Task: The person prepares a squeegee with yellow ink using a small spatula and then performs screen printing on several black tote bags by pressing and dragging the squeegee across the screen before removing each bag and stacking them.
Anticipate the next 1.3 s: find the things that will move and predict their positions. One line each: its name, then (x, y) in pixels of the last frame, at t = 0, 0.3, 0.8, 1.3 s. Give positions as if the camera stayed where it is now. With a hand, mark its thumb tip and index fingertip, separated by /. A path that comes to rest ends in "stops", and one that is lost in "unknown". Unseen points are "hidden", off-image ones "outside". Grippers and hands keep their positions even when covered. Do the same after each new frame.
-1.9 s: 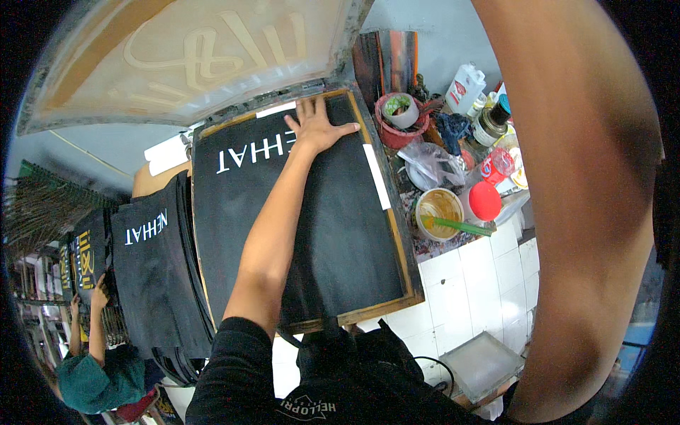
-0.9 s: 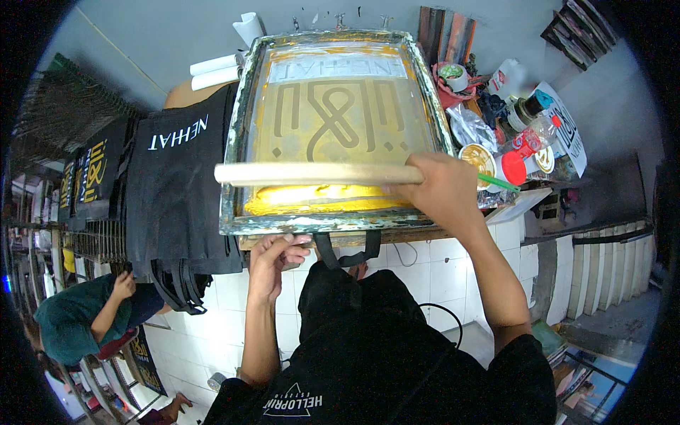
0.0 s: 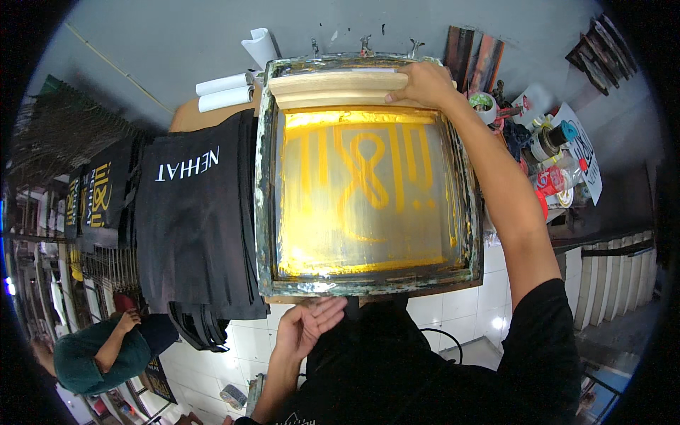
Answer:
wooden squeegee: (359, 87) (365, 92) (360, 117) (363, 182)
left hand: (311, 306)/(329, 297) (310, 151)/(304, 133) (315, 125)/(301, 116) (313, 193)/(303, 179)
right hand: (390, 104)/(400, 78) (387, 105)/(411, 87) (387, 131)/(415, 114) (396, 192)/(425, 174)

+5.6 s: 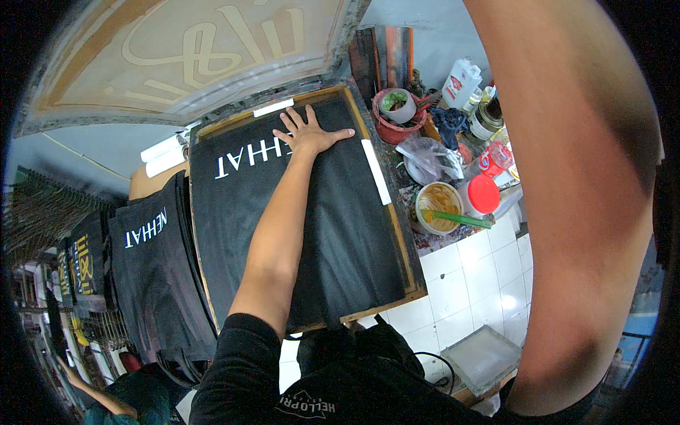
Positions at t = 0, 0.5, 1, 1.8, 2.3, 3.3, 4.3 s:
screen printing frame: hidden hidden (202, 63) (283, 212) (288, 212) (281, 217) (281, 217)
wooden squeegee: hidden hidden hidden (297, 302) (261, 148) (257, 179) (303, 304)
left hand: (354, 135)/(305, 107) (353, 131)/(304, 104) (232, 99)/(241, 80) (275, 332)/(286, 325) (270, 337)/(287, 327) (216, 199)/(208, 191) (254, 331)/(196, 306)

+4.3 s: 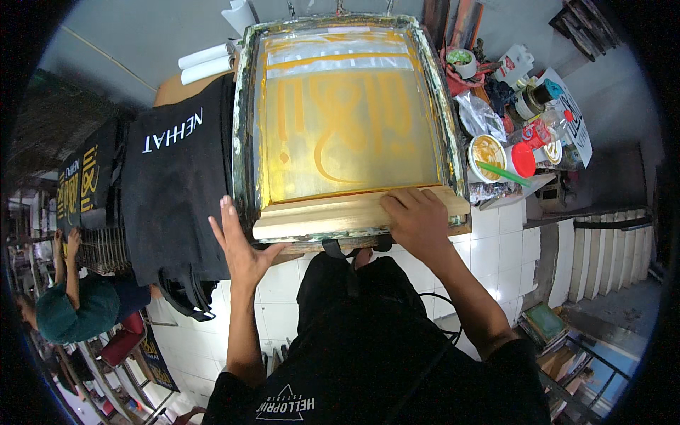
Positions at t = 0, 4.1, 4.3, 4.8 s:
screen printing frame: (345, 127) hidden (345, 96) (341, 122)
wooden squeegee: (359, 215) hidden (385, 33) (349, 171)
left hand: (287, 246)/(233, 205) outside (238, 183)/(272, 173) (316, 244)/(326, 241)

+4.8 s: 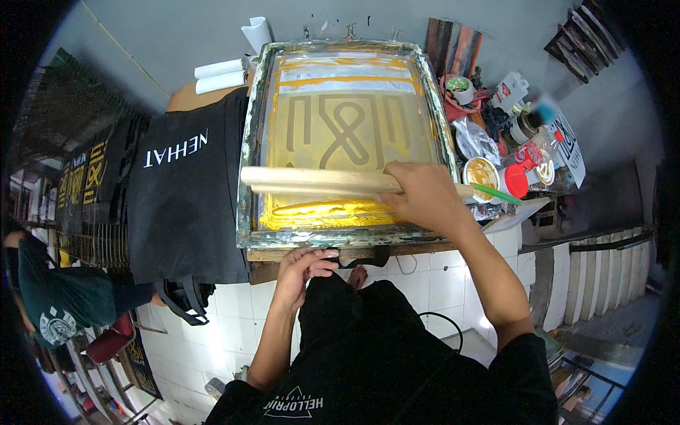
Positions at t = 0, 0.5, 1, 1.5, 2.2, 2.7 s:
wooden squeegee: (353, 183) (346, 173) (341, 66) (342, 78) (344, 172) (357, 223)
left hand: (317, 252)/(326, 250) (317, 262)/(328, 255) (311, 253)/(330, 250) (298, 81)/(290, 74) (290, 179)/(284, 167) (292, 251)/(251, 197)
right hand: (383, 201)/(392, 182) (376, 173)/(376, 163) (364, 75)/(365, 58) (368, 90)/(393, 81) (386, 182)/(409, 166) (393, 224)/(395, 212)

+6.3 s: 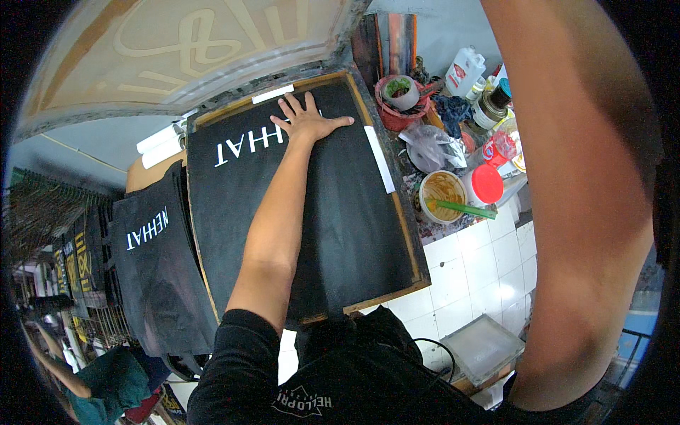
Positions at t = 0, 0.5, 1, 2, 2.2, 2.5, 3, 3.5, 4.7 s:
screen printing frame: hidden hidden (188, 60) (285, 199) (283, 200) (287, 202) (277, 209) (277, 209) (215, 240)
wooden squeegee: hidden hidden hidden (296, 301) (277, 242) (256, 138) (245, 133) (258, 175) (229, 277)
left hand: (352, 124)/(304, 94) (350, 120)/(302, 90) (197, 119)/(212, 92) (274, 326)/(283, 318) (273, 330)/(284, 322) (272, 331)/(284, 319) (200, 169)/(191, 153) (219, 198)/(210, 188) (198, 331)/(105, 340)

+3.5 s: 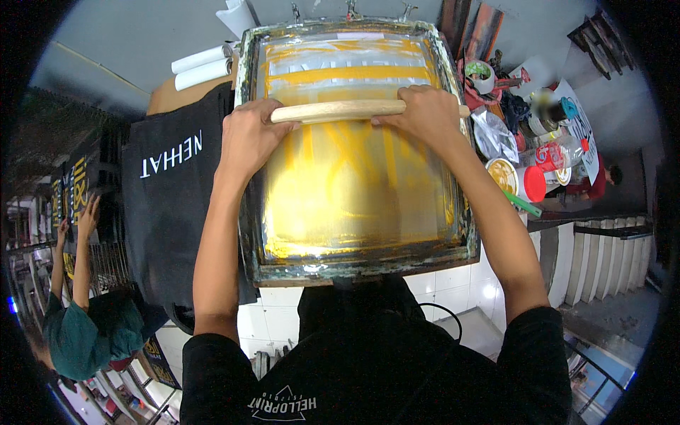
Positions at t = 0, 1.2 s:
screen printing frame: (356, 155) (369, 163)
wooden squeegee: (345, 110) (362, 214)
left hand: (294, 124)/(283, 111) (260, 283)/(116, 295)
right hand: (375, 126)/(407, 105) (500, 212)/(508, 199)

